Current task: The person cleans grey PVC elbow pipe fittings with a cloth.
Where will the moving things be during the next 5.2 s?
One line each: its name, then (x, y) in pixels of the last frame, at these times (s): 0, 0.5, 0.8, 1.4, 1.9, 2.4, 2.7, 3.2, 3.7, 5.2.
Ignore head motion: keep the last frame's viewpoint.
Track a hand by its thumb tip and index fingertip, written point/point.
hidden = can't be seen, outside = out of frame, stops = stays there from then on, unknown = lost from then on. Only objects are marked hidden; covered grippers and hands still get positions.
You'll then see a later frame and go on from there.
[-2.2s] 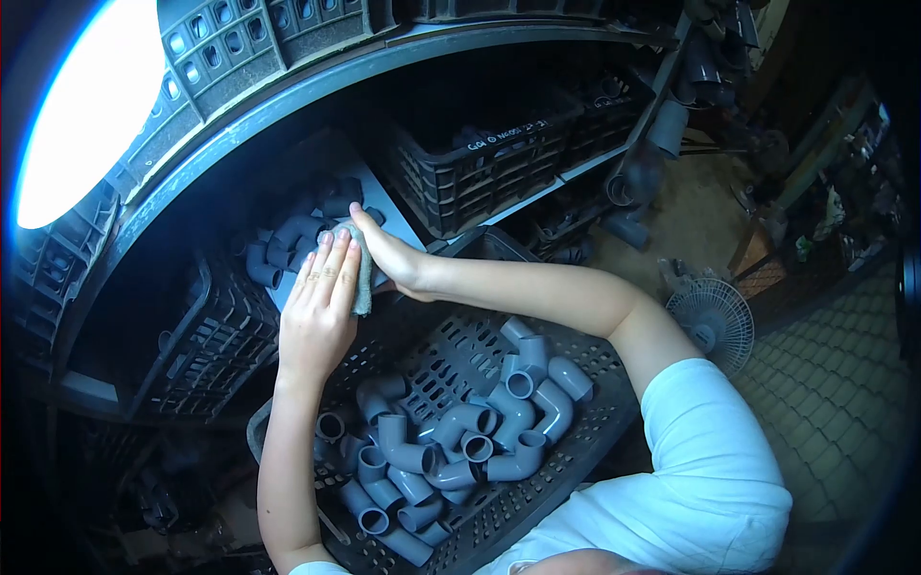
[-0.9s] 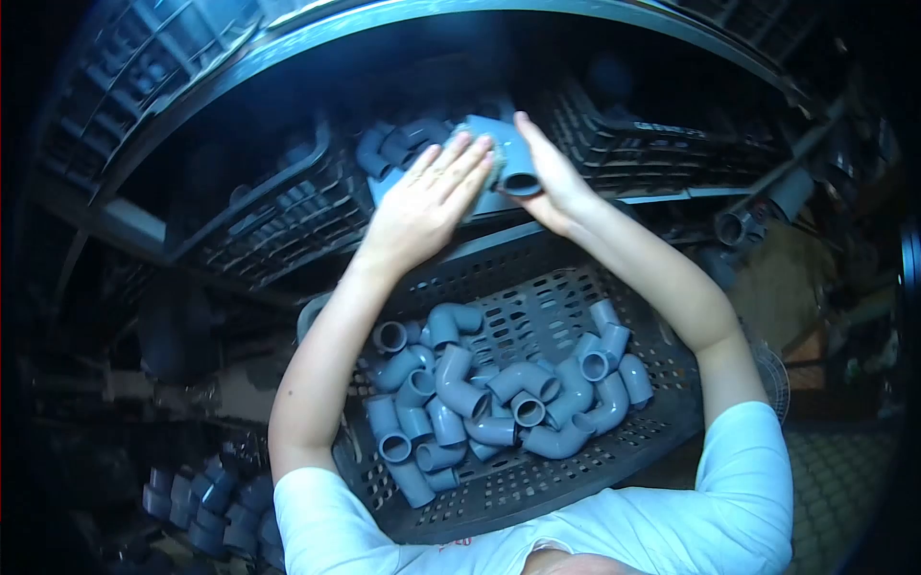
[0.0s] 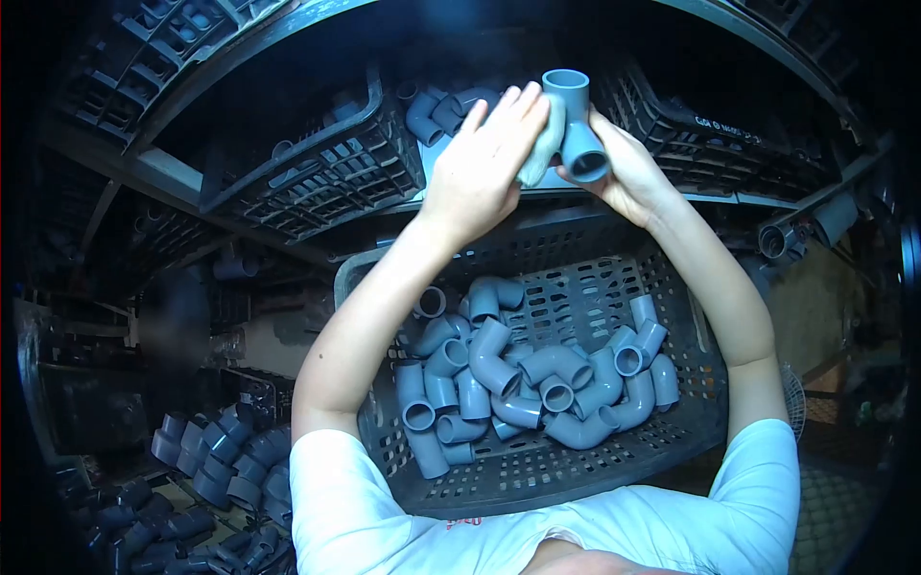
light green cloth: (544, 141) (567, 170) (592, 182) (553, 162) (562, 156) (551, 139) (551, 149) (567, 174) (564, 143) (570, 146)
grey PVC elbow fitting: (574, 124) (580, 121) (544, 137) (558, 137) (564, 186) (586, 127) (537, 154) (577, 130) (578, 141) (596, 180)
left hand: (518, 156)/(554, 112) (538, 177)/(580, 149) (567, 194)/(608, 173) (539, 167)/(560, 144) (558, 172)/(579, 148) (536, 157)/(549, 122) (538, 173)/(550, 133) (549, 188)/(564, 145) (533, 169)/(560, 113) (540, 191)/(555, 108)
right hand: (594, 105)/(561, 118) (598, 99)/(567, 109) (588, 115)/(545, 138) (610, 104)/(565, 111) (593, 111)/(561, 116) (625, 94)/(593, 98) (576, 108)/(528, 115) (625, 109)/(581, 109) (614, 120)/(566, 115) (603, 110)/(558, 130)

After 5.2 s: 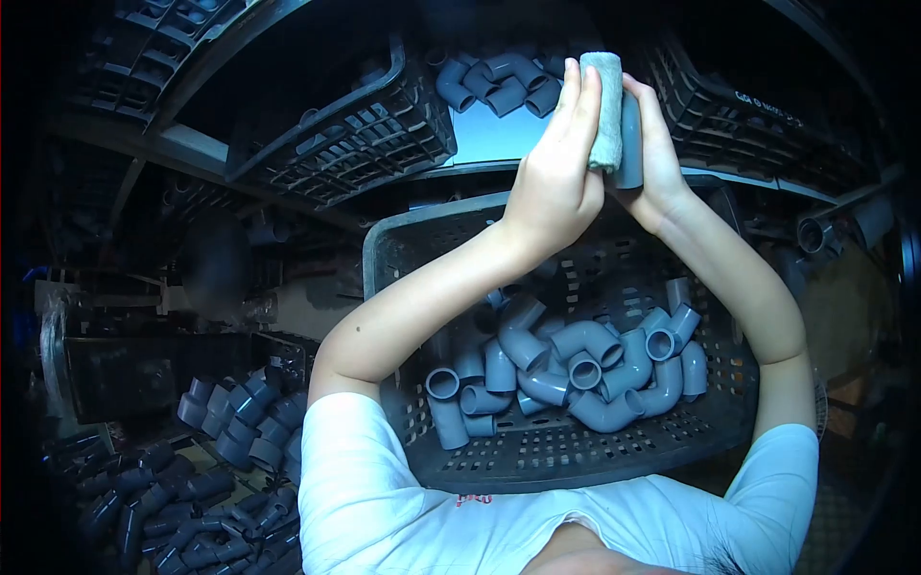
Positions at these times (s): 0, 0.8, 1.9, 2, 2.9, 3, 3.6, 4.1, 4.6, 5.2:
light green cloth: (604, 111) (631, 141) (605, 184) (635, 216) (188, 480) (185, 489) (194, 465) (485, 63) (575, 92) (624, 149)
grey PVC elbow fitting: (629, 141) (608, 80) (620, 107) (620, 119) (573, 85) (572, 89) (584, 74) stops
grey PVC elbow fitting: (518, 333) (518, 333) (518, 333) (518, 333) (518, 333) (518, 333) (520, 289) (522, 236) (588, 119) (626, 75)
grey PVC elbow fitting: (575, 105) (575, 105) (575, 105) (582, 103) hidden hidden hidden (569, 66) stops
left hand: (573, 157)/(587, 69) (600, 177)/(622, 111) (577, 171)/(611, 142) (605, 201)/(643, 179) outside/(291, 536) (352, 568)/(314, 531) (416, 457)/(436, 465) (475, 53)/(473, 38) (527, 121)/(573, 66) (571, 159)/(631, 122)
right hand: (639, 75)/(593, 95) (633, 55)/(601, 85) (615, 78)/(612, 92) (608, 97)/(608, 107) (567, 71)/(581, 75) (567, 68)/(582, 72) (536, 301)/(517, 284) (523, 257)/(502, 212) (588, 121)/(578, 91) (636, 84)/(605, 80)

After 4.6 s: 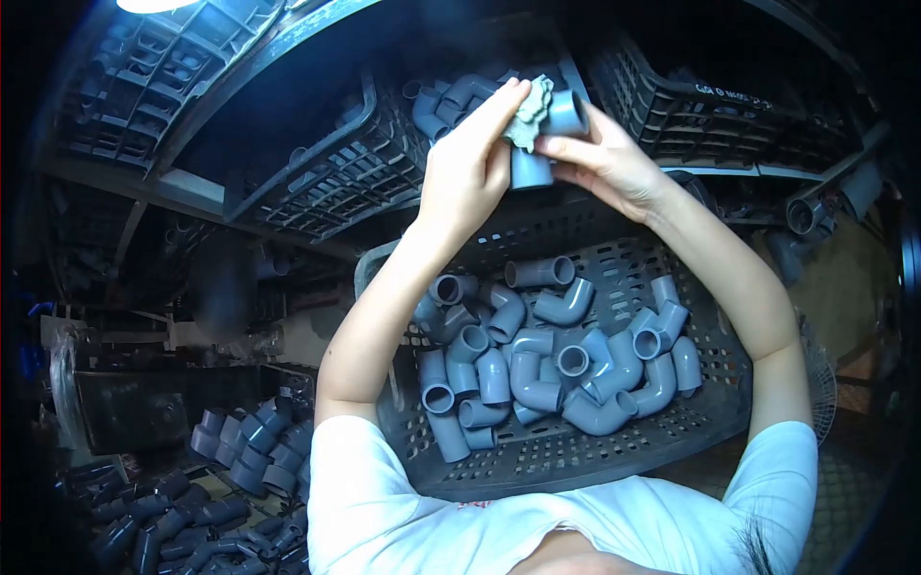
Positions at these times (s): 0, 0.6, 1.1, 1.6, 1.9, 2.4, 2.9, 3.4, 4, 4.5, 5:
light green cloth: (530, 112) (580, 160) (583, 160) (611, 205) (606, 223) (598, 186) (579, 186) (586, 170) (573, 162) (573, 149) (559, 127)
grey PVC elbow fitting: (544, 137) (576, 88) (582, 115) (577, 144) (578, 142) (566, 146) (564, 130) (550, 132) (563, 130) (551, 127) (541, 134)
left hand: (489, 145)/(524, 88) (531, 176)/(581, 134) (561, 183)/(595, 155) (574, 218)/(619, 198) (579, 226)/(620, 209) (563, 192)/(609, 168) (550, 192)/(596, 174) (555, 183)/(603, 159) (533, 172)/(587, 149) (532, 173)/(584, 138) (523, 155)/(563, 113)
right hand: (544, 138)/(535, 110) (585, 95)/(557, 96) (599, 81)/(543, 124) (586, 109)/(553, 144) (576, 95)/(557, 134) (577, 100)/(550, 142) (573, 102)/(543, 113) (583, 109)/(549, 131) (590, 91)/(553, 126) (590, 104)/(550, 117) (586, 108)/(561, 113)

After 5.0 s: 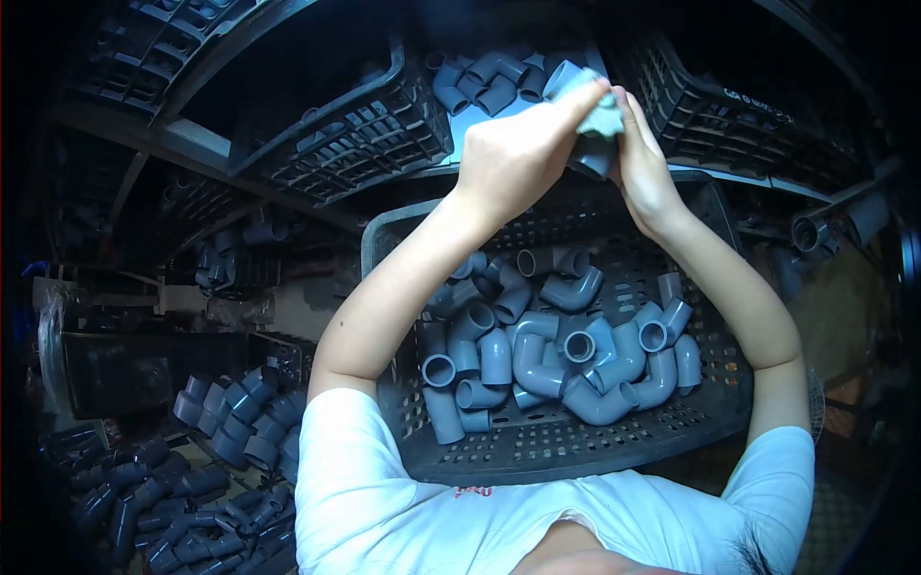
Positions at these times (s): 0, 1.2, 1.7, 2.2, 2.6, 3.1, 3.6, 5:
light green cloth: (596, 106) (560, 99) (583, 125) (620, 159) (615, 158) (630, 187) (592, 120) (611, 148)
grey PVC elbow fitting: (580, 109) (596, 113) (602, 114) (591, 123) (610, 129) (607, 132) (607, 169) (610, 107)
left hand: (555, 130)/(602, 93) (541, 125)/(582, 88) (559, 129)/(604, 108) (584, 173)/(636, 146) (572, 175)/(634, 154) (598, 190)/(655, 179) (554, 142)/(608, 109) (579, 167)/(625, 130)
right hand: (624, 92)/(594, 96) (595, 126)/(581, 86) (622, 85)/(582, 100) (618, 89)/(579, 123) (628, 86)/(585, 109) (640, 77)/(587, 101) (617, 89)/(580, 111) (653, 90)/(589, 95)

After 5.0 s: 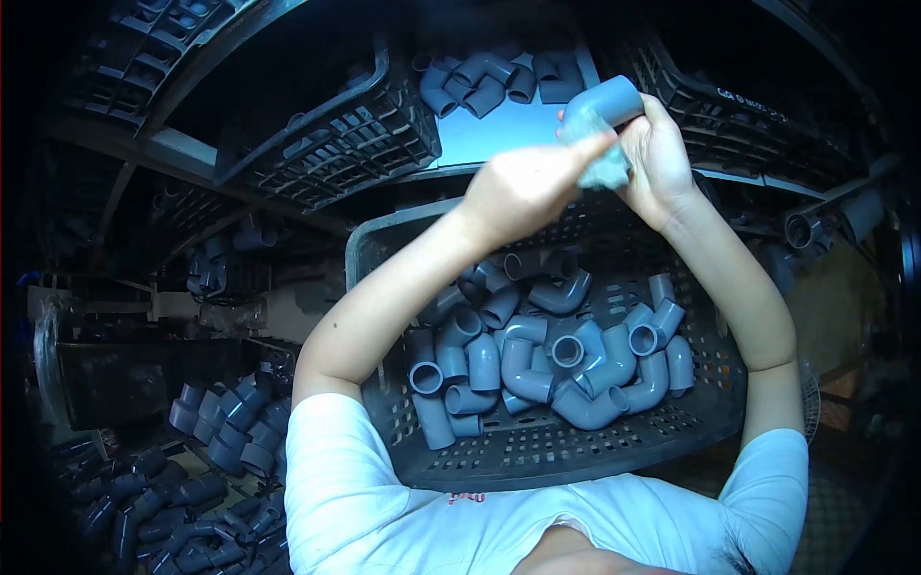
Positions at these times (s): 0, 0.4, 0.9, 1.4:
light green cloth: (599, 152) (612, 182) (591, 151) (588, 139)
grey PVC elbow fitting: (597, 109) (596, 113) (582, 111) (584, 134)
left hand: (565, 172)/(613, 135) (577, 203)/(630, 170) (562, 177)/(610, 140) (544, 144)/(603, 115)
right hand: (642, 91)/(576, 97) (637, 87)/(576, 101) (633, 71)/(572, 96) (601, 95)/(564, 108)

